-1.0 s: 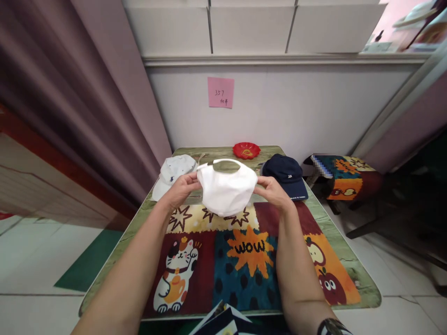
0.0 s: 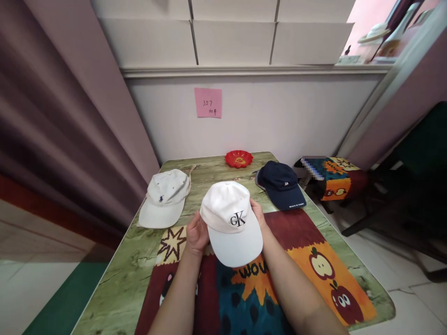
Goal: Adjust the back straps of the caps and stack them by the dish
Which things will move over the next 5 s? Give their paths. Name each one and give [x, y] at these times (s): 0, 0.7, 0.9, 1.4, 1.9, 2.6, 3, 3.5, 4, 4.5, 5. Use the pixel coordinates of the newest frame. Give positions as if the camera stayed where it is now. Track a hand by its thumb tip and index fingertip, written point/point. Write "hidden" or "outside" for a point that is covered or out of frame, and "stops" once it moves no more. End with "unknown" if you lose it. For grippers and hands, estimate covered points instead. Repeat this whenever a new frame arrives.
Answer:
white cap with CK logo: [230, 221] [218, 218] [227, 210] [282, 175] [281, 182] stops
white cap with polo logo: [165, 196] [165, 196] [165, 196] [165, 196] [165, 196] [165, 196] [165, 196] [165, 196] [169, 196] [162, 195] [187, 192]
left hand: [199, 211]/[208, 204] [192, 207]/[203, 196] [193, 206]/[208, 197] [200, 205]/[214, 200] [203, 206]/[215, 200] [205, 206]/[215, 200] [206, 207]/[215, 203] [184, 192]/[180, 190] [162, 185]/[156, 190] [151, 179]/[149, 183] [168, 171]/[165, 176]
right hand: [243, 197]/[231, 198] [236, 233]/[235, 221] [248, 227]/[249, 209] [298, 190]/[299, 183] [302, 193]/[304, 191] [305, 197]/[310, 201] [285, 199]/[298, 188] [251, 210]/[257, 197] [243, 214]/[245, 208] [242, 216]/[244, 209] [218, 191]/[209, 197]

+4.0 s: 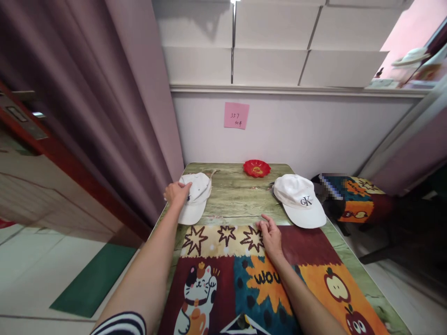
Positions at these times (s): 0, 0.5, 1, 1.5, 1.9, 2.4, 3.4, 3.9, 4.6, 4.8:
white cap with polo logo: [195, 195] [191, 194] [215, 195] [238, 226] [241, 233] [245, 231] [247, 237] [245, 240] stops
left hand: [191, 184]/[185, 189] [185, 179]/[183, 182] [204, 175]/[201, 179] [212, 206]/[223, 212] [213, 208]/[224, 198] [219, 203]/[227, 202] [246, 241]/[245, 238] [243, 249]/[238, 230] [238, 242]/[241, 227] [238, 245]/[242, 227]
right hand: [262, 222]/[262, 216] [261, 223]/[261, 216] [243, 197]/[233, 201] [252, 199]/[236, 198] [279, 205]/[252, 200] [277, 203]/[269, 200] [255, 248]/[254, 245] [257, 271]/[260, 264] [256, 241]/[252, 245] [254, 235]/[250, 235]

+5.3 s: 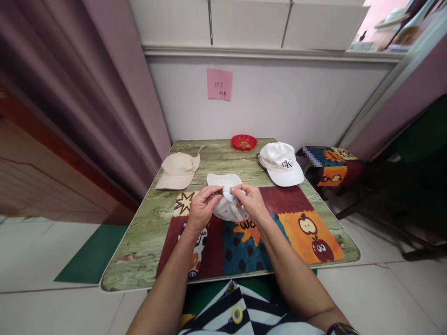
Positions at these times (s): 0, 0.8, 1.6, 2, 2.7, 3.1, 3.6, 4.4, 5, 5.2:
white cap with polo logo: [227, 197] [228, 198] [229, 200] [230, 200] [230, 200] [229, 199] [226, 192] [222, 191] stops
left hand: [220, 196]/[223, 189] [221, 196]/[224, 189] [225, 201]/[228, 195] [226, 200]/[229, 195] [228, 200]/[227, 195] [222, 198]/[217, 201] [229, 188]/[225, 179] [220, 194]/[212, 191] [216, 190]/[212, 189] [216, 190]/[212, 188]
right hand: [231, 189]/[231, 196] [231, 191]/[232, 198] [235, 197]/[237, 203] [235, 196]/[236, 201] [236, 196]/[235, 199] [238, 190]/[238, 195] [237, 184]/[232, 188] [226, 193]/[227, 198] [224, 189]/[223, 191] [222, 190]/[221, 193]

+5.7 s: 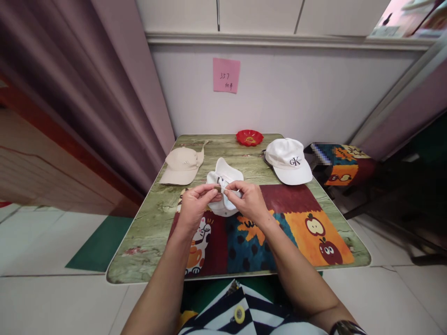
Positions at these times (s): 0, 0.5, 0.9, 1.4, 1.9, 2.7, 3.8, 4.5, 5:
white cap with polo logo: [225, 187] [225, 188] [226, 188] [227, 188] [227, 188] [227, 189] [233, 192] stops
left hand: [220, 191]/[218, 186] [222, 195]/[221, 189] [225, 196]/[224, 190] [223, 195]/[221, 190] [228, 200]/[226, 193] [224, 197]/[221, 192] [227, 194]/[222, 193] [229, 197]/[233, 190] [227, 193]/[230, 191]
right hand: [226, 191]/[224, 194] [228, 194]/[227, 197] [230, 194]/[229, 197] [232, 194]/[232, 195] [231, 196]/[231, 199] [239, 190]/[233, 198] [238, 194]/[238, 197] stops

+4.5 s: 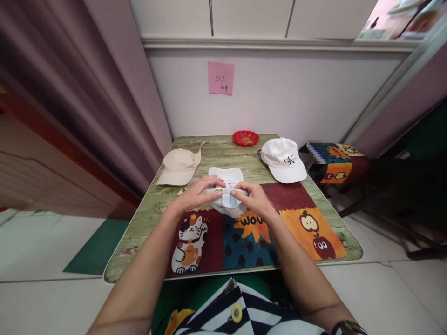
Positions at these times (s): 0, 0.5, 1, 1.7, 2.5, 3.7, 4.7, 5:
white cap with polo logo: [228, 192] [227, 191] [227, 191] [227, 191] [229, 193] [223, 200] [285, 154] [285, 153]
left hand: [222, 195]/[227, 189] [221, 191]/[224, 189] [222, 191]/[222, 193] [214, 195]/[215, 195] [209, 190]/[211, 187] [194, 176]/[215, 170] [222, 190]/[227, 190] [222, 191]/[228, 190]
right hand: [232, 193]/[232, 196] [233, 191]/[234, 197] [233, 191]/[235, 197] [242, 193]/[247, 202] [246, 191]/[241, 190] [256, 187]/[236, 191] [300, 165]/[297, 162] [300, 165]/[298, 165]

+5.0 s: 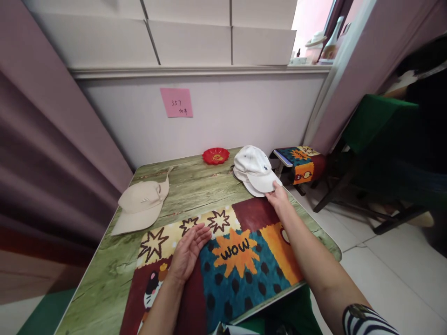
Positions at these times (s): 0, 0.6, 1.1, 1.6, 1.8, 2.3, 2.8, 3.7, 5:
beige cap: [141, 206] [141, 206] [141, 206] [141, 208] [141, 206] [194, 207] [212, 232] [192, 241] [196, 236]
left hand: [196, 229]/[203, 225] [197, 232]/[204, 227] [153, 230]/[157, 228] [124, 231]/[126, 228] [134, 223]/[132, 218] [193, 233]/[187, 220] [171, 219]/[183, 217] [188, 243]/[187, 240] [199, 238]/[196, 238]
right hand: [272, 178]/[270, 178] [266, 190]/[266, 183] [219, 203]/[218, 199] [209, 207]/[208, 208] [206, 208]/[206, 209] [218, 193]/[208, 195] [220, 200]/[212, 203] [205, 243]/[201, 235] [207, 222]/[207, 230]

